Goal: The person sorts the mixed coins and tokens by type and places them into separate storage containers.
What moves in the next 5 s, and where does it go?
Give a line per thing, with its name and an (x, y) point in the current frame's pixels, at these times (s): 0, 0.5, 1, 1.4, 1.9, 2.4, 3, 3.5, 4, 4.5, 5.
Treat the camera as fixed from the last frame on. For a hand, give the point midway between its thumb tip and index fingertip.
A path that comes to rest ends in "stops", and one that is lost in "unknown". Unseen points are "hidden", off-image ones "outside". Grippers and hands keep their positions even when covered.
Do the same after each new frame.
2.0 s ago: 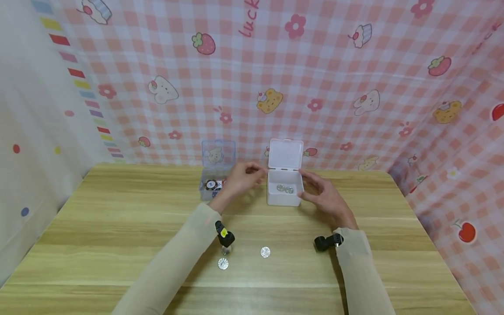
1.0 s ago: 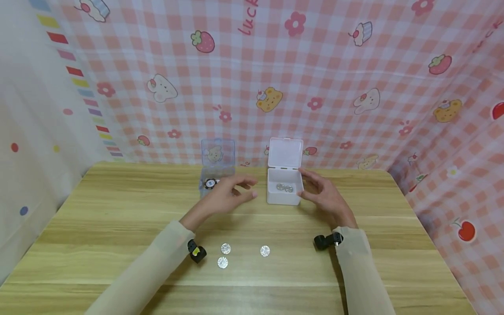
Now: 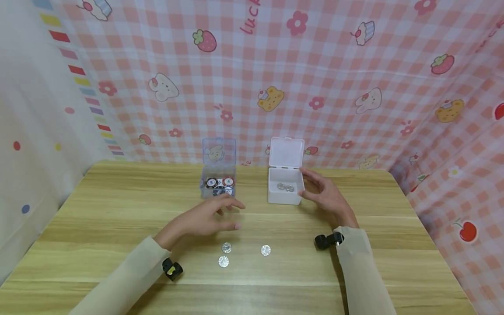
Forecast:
silver coin: (227, 248) (227, 248) (227, 247) (229, 245) (230, 243) (231, 240) (239, 225) (249, 213) (258, 205) (262, 194) (270, 183)
left hand: (241, 214) (233, 232) (230, 240) (231, 241) (231, 239) (230, 236) (236, 221) (246, 210) (254, 202) (260, 192) (266, 180)

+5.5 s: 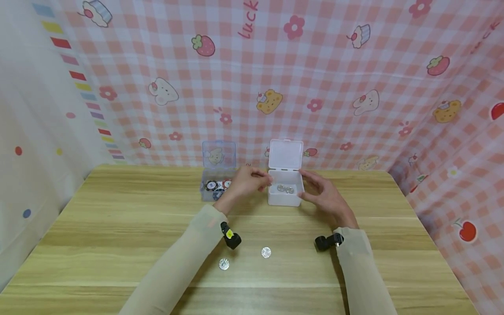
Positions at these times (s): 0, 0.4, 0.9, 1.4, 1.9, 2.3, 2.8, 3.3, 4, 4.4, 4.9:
left hand: (269, 178) (266, 178) (262, 179) (257, 187) (250, 202) (239, 221) (232, 245) (228, 256) (230, 257) (230, 256) (230, 250)

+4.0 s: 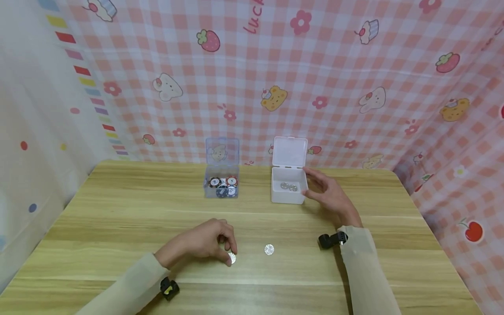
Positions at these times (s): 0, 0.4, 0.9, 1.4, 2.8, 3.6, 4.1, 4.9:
silver coin: (231, 258) (231, 257) (232, 253) (237, 242) (261, 202) (275, 181) (277, 172) hidden
left hand: (233, 254) (233, 253) (234, 247) (237, 238) (256, 199) (270, 179) (272, 169) (270, 167)

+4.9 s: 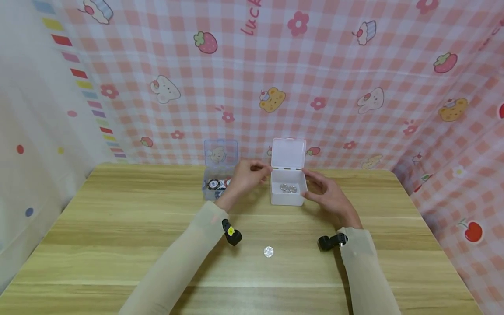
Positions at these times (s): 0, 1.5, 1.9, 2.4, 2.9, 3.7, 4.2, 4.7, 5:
silver coin: (269, 252) (269, 252) (269, 252) (269, 252) (269, 252) (269, 252) (269, 251) (271, 245) (272, 234)
left hand: (269, 169) (268, 207) (269, 226) (270, 244) (269, 247) (267, 248) (268, 246) (267, 239) (268, 228)

